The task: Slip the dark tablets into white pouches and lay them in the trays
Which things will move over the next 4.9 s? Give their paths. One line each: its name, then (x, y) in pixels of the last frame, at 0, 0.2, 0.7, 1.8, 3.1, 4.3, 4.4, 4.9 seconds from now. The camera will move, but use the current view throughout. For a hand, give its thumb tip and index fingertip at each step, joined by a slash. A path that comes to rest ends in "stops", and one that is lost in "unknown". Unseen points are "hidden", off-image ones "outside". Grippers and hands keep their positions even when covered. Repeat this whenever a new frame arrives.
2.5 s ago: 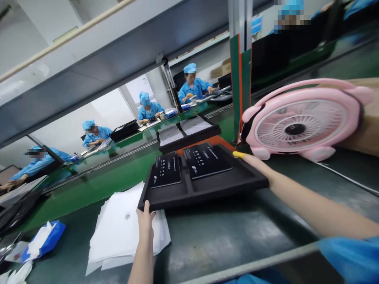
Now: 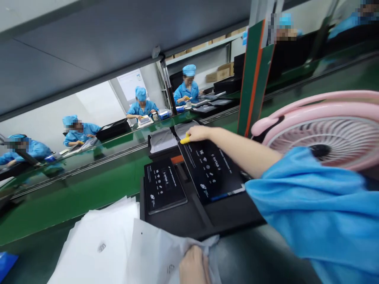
dark tablet: (210, 168) (228, 173) (324, 277) (254, 279) outside (220, 195) (224, 187) (223, 182)
white translucent pouch: hidden (169, 276) outside (160, 241) (198, 283) (214, 186) (218, 181) (222, 180)
right hand: (185, 146)/(189, 144) (207, 158)/(213, 148) outside (294, 268)/(285, 259) (241, 259)/(244, 275) outside/(260, 262) outside/(234, 273) (233, 243)/(228, 246)

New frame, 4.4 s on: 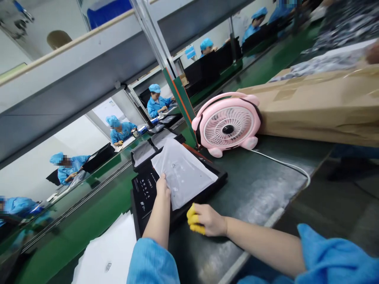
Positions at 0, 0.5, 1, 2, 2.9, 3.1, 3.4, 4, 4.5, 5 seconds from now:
dark tablet: (146, 191) (146, 191) (146, 191) (152, 192) (160, 184) (176, 195) (189, 203) (191, 231) (186, 240) (159, 251)
white translucent pouch: (108, 260) (108, 260) (108, 260) hidden (112, 261) outside outside outside (138, 262) (140, 266)
left hand: (164, 174)/(167, 174) (156, 188)/(150, 178) (134, 249)/(130, 247) unknown
right hand: (192, 229)/(190, 227) (191, 210)/(192, 215) (189, 211)/(189, 215) (136, 176)/(139, 173) (165, 160)/(174, 161) (192, 173)/(199, 174) (206, 192)/(218, 189) (210, 222)/(217, 221) (198, 219)/(204, 222) (179, 225)/(185, 228)

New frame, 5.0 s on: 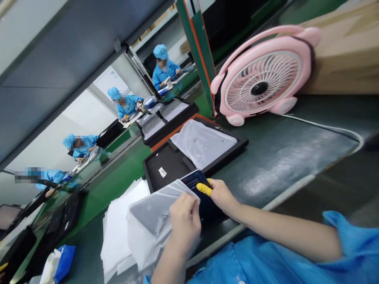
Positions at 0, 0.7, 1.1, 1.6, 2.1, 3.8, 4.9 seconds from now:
black two-compartment tray: (189, 156) (189, 156) (189, 156) (189, 156) (189, 156) (166, 119) (167, 117)
dark tablet: (204, 144) (204, 144) (204, 144) (204, 144) (204, 144) (175, 105) (174, 107)
dark tablet: (175, 210) (179, 207) (167, 200) (174, 192) (166, 172) (151, 122) (153, 124)
white translucent pouch: (203, 144) (203, 144) (203, 144) (203, 144) (203, 144) (176, 104) (174, 107)
white translucent pouch: (160, 221) (179, 207) (165, 198) (173, 189) (165, 170) (151, 122) (153, 124)
left hand: (190, 198)/(195, 207) (164, 197)/(157, 189) (148, 198)/(148, 200) (146, 189)/(148, 187) (155, 169)/(154, 168) (159, 123)/(166, 123) (186, 153)/(183, 146)
right hand: (194, 189)/(199, 193) (181, 190)/(192, 193) (180, 162)/(176, 148) (179, 128)/(182, 125) (198, 208)/(197, 211) unknown

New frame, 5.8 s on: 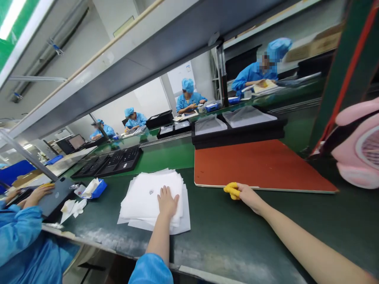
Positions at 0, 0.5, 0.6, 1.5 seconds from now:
dark tablet: (130, 156) (130, 156) (130, 156) (141, 148)
dark tablet: (115, 159) (115, 159) (115, 159) (129, 152)
left hand: (176, 194)/(169, 187) (176, 194)/(168, 187) (176, 195)/(168, 187) (151, 157)/(146, 155)
right hand: (223, 189)/(226, 192) (212, 186)/(215, 190) (211, 186)/(214, 190) (211, 191)/(218, 193)

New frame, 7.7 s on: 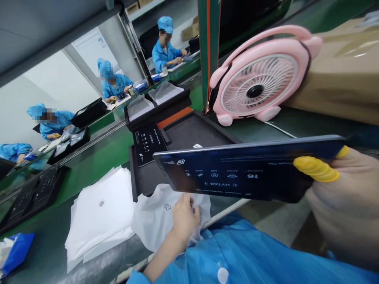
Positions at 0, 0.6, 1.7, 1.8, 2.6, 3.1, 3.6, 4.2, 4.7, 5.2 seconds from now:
dark tablet: (246, 171) (226, 187) (189, 191) (182, 190) (158, 195) (170, 193) (174, 177) (185, 145) (198, 143) (199, 142)
white translucent pouch: (166, 217) (155, 220) (131, 204) (132, 200) (155, 195) (170, 191) (172, 173) (183, 142) (196, 142) (197, 141)
left hand: (191, 206)/(192, 204) (169, 189)/(172, 197) (167, 168)/(169, 178) (173, 175)/(175, 186) (210, 184)/(213, 194) (167, 188)/(160, 194) (156, 181)/(155, 178) (165, 138)/(166, 136) (182, 145)/(179, 135) (164, 133)/(164, 134)
right hand: (287, 162)/(293, 151) (259, 182)/(261, 174) (206, 179)/(207, 175) (204, 171)/(206, 168) (190, 176)/(198, 180) (197, 155)/(190, 143) (204, 127)/(205, 125) (184, 209)/(182, 207) (182, 201)/(183, 203) (181, 204)/(185, 206)

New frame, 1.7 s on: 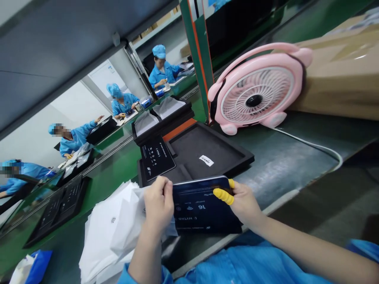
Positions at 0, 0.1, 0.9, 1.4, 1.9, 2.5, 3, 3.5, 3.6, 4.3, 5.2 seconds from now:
dark tablet: (198, 207) (191, 205) (166, 211) (178, 209) (182, 191) (191, 157) (204, 155) stops
white translucent pouch: (139, 221) (141, 217) (163, 211) (178, 207) (179, 188) (188, 154) (202, 153) stops
left hand: (171, 184)/(173, 194) (177, 191)/(179, 202) (214, 200)/(217, 211) (171, 205)/(166, 210) (161, 197)/(161, 193) (169, 153)/(170, 150) (186, 159)/(182, 149) (169, 147)/(169, 148) (170, 149)/(169, 148) (137, 210)/(137, 210) (122, 208)/(126, 210)
right hand: (210, 194)/(213, 190) (208, 186)/(211, 182) (194, 191)/(203, 196) (194, 172)/(190, 159) (202, 143)/(203, 140) (192, 227)/(189, 225) (192, 218)/(192, 220) (190, 221)/(195, 224) (190, 220)/(195, 223) (162, 186)/(157, 184) (136, 139)/(142, 137)

